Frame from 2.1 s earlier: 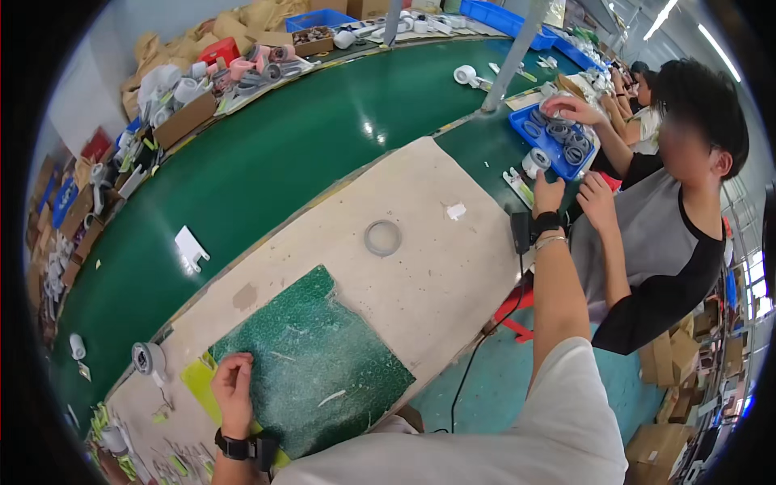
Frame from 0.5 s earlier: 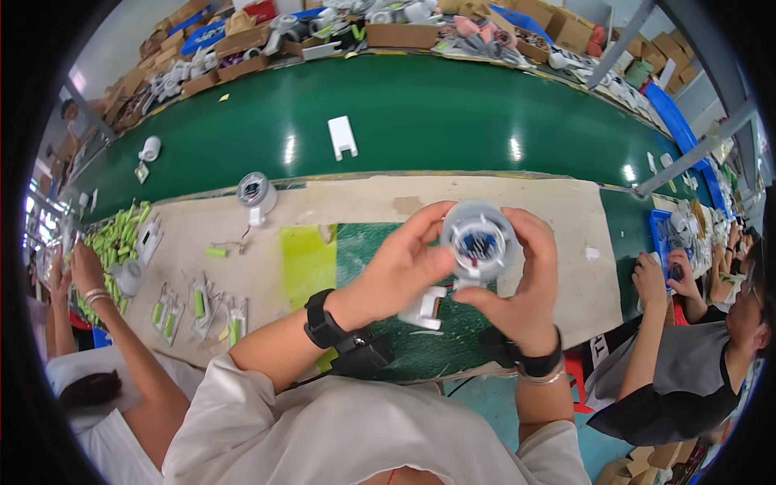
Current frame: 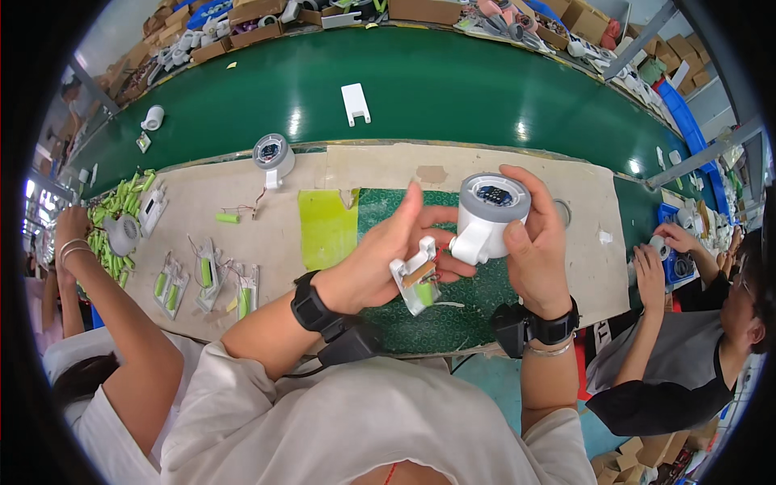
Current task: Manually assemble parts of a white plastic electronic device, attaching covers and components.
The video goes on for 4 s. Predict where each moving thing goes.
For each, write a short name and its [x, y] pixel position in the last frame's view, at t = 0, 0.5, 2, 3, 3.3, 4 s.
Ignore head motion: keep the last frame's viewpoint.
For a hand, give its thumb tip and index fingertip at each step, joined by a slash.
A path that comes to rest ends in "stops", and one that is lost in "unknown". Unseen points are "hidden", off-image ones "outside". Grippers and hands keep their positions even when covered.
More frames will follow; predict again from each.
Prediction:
white handheld fan assembly with green battery: [491, 211] [509, 210] [498, 450] [519, 392] [546, 291] [464, 108]
left hand: [419, 186]/[474, 224] [420, 240]/[433, 234] [427, 424]/[444, 376] [428, 387]/[443, 339] [412, 268]/[443, 250] [389, 102]/[382, 108]
right hand: [500, 229]/[500, 170] [519, 221]/[533, 173] [596, 410]/[658, 368] [571, 361]/[657, 300] [591, 266]/[604, 209] [453, 116]/[480, 98]

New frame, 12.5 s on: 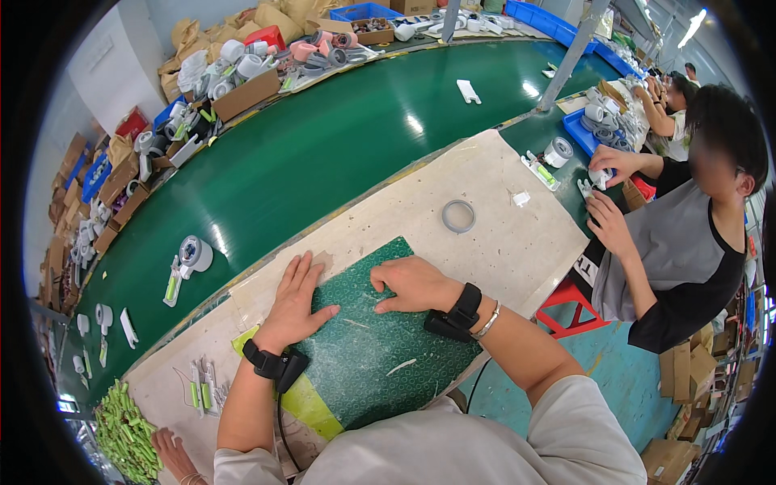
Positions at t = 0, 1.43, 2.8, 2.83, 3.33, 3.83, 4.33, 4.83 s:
white handheld fan assembly with green battery: [558, 153] [315, 298] hidden hidden [314, 359] [343, 367] [384, 372] [344, 351]
gray plastic cover ring: [563, 148] [344, 279] [346, 384] [347, 383] [346, 347] [366, 383] [400, 396] [367, 342]
right hand: [381, 312]/[387, 289] [368, 320]/[325, 242] [357, 381]/[336, 380] [358, 381]/[336, 379] [375, 364]/[341, 314] [410, 328]/[346, 285] [418, 302]/[350, 320] [386, 384]/[360, 285]

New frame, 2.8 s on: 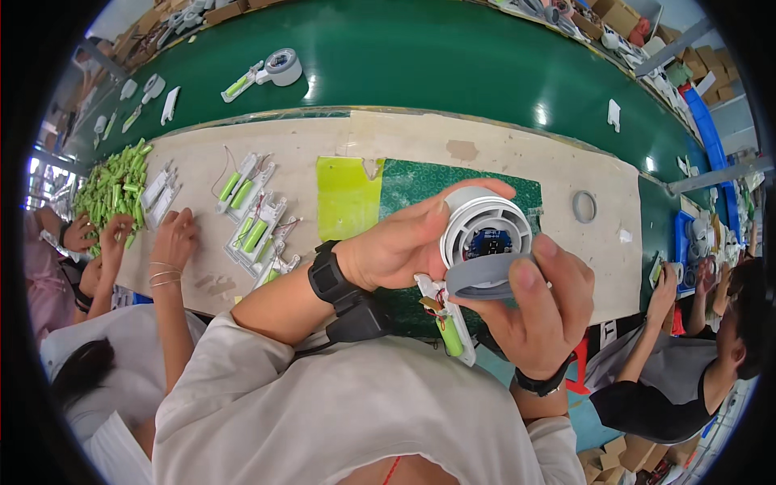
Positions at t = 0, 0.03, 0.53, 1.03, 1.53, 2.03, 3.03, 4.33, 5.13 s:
white handheld fan assembly with green battery: hidden hidden [489, 227] [497, 256] [517, 289] [505, 241] [498, 239] [507, 229] [495, 217]
gray plastic cover ring: [491, 276] [491, 276] [503, 239] [510, 289] [528, 324] [517, 249] [552, 264] [517, 251] [517, 214]
right hand: [470, 281]/[502, 265] [470, 282]/[502, 264] [482, 275]/[515, 204] [598, 264]/[527, 184] [602, 247]/[510, 217] [479, 302]/[533, 194] [503, 319]/[566, 217] [474, 294]/[538, 213] [498, 269]/[527, 182]

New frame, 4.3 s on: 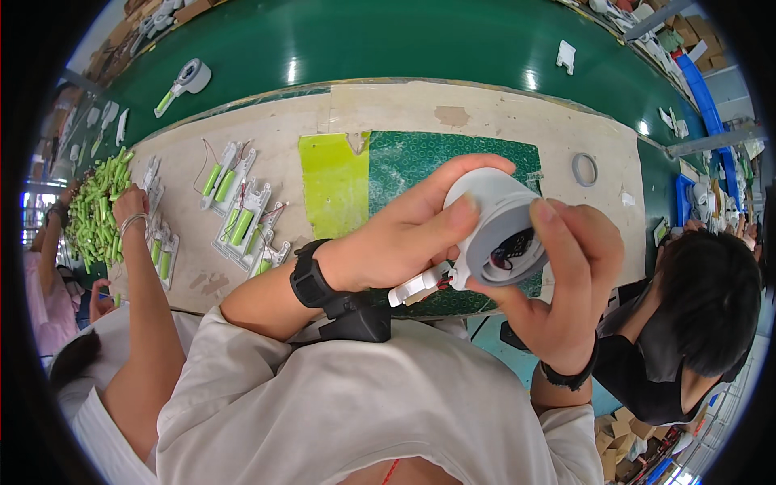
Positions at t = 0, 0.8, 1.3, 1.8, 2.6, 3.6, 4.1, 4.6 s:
white handheld fan assembly with green battery: [496, 227] [465, 202] [473, 207] [485, 207] [469, 240] [522, 239] [470, 112] [352, 2]
gray plastic cover ring: [509, 246] [487, 199] [496, 200] [507, 198] [471, 266] [532, 267] [474, 99] outside
left hand: [455, 185]/[506, 166] [488, 164]/[488, 197] [488, 177]/[502, 204] [473, 267]/[485, 193] [480, 304]/[500, 190] [481, 305]/[523, 236] [449, 87]/[466, 117] outside/[346, 6]
right hand: [465, 288]/[532, 205] [491, 256]/[520, 158] [490, 237]/[510, 161] [502, 235]/[514, 160] [470, 327]/[536, 233] [568, 296]/[520, 184] [534, 152]/[500, 145] [518, 203]/[513, 196]

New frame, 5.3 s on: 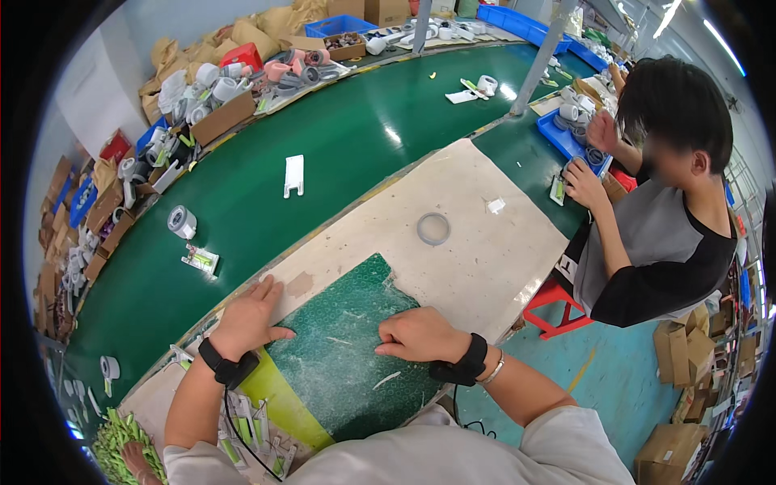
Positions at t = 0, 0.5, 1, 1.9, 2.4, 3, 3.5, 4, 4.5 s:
white handheld fan assembly with green battery: [487, 86] [487, 86] [487, 86] [487, 86] [470, 88] [474, 55] [354, 180] [241, 235] [269, 231]
right hand: [380, 351]/[396, 343] [375, 347]/[395, 340] [375, 345]/[393, 339] [453, 256]/[443, 240] [472, 86]/[491, 84] [467, 67]/[481, 43] [454, 112]/[453, 97] [566, 121]/[569, 119] [482, 95]/[486, 94]

